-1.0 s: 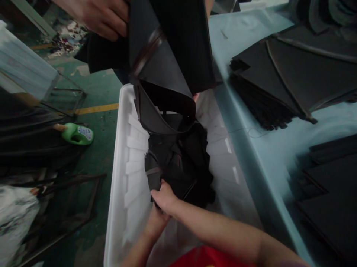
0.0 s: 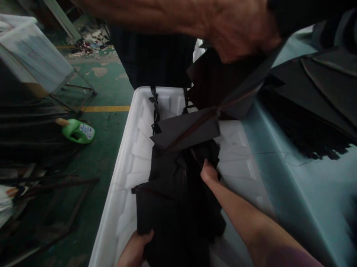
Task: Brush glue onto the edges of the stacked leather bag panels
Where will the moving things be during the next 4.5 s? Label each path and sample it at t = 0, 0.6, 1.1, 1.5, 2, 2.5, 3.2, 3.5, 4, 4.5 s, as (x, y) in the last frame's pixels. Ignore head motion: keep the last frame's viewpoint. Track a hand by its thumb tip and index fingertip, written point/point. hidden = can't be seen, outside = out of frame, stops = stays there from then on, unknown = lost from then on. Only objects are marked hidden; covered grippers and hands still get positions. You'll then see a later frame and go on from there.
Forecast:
bunch of black leather bag panels: (161, 219) (169, 214) (175, 214) (179, 205) (172, 213) (176, 223) (167, 206) (162, 239) (157, 241) (157, 239)
left hand: (153, 231)/(155, 224) (147, 211)/(153, 212) (156, 209)/(162, 211) (171, 205)/(175, 206) (170, 207)/(172, 206) (167, 208)/(166, 204) (162, 218)/(161, 211) (147, 244)/(147, 235) (141, 241)/(142, 232) (142, 241)/(142, 231)
right hand: (205, 169)/(205, 161) (195, 262)/(173, 247) (187, 232)/(187, 213) (181, 190)/(195, 177) (188, 184)/(184, 172) (205, 206)/(197, 191) (165, 261)/(155, 248) (184, 205)/(184, 201) (193, 198)/(194, 200) unknown

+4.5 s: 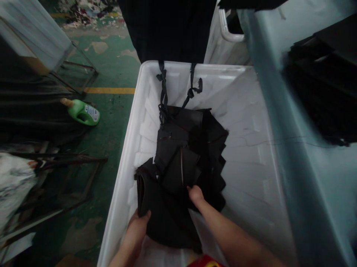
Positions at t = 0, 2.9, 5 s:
bunch of black leather bag panels: (163, 209) (158, 204) (173, 197)
left hand: (151, 210)/(150, 202) (148, 210)/(146, 206) (170, 195)/(166, 189)

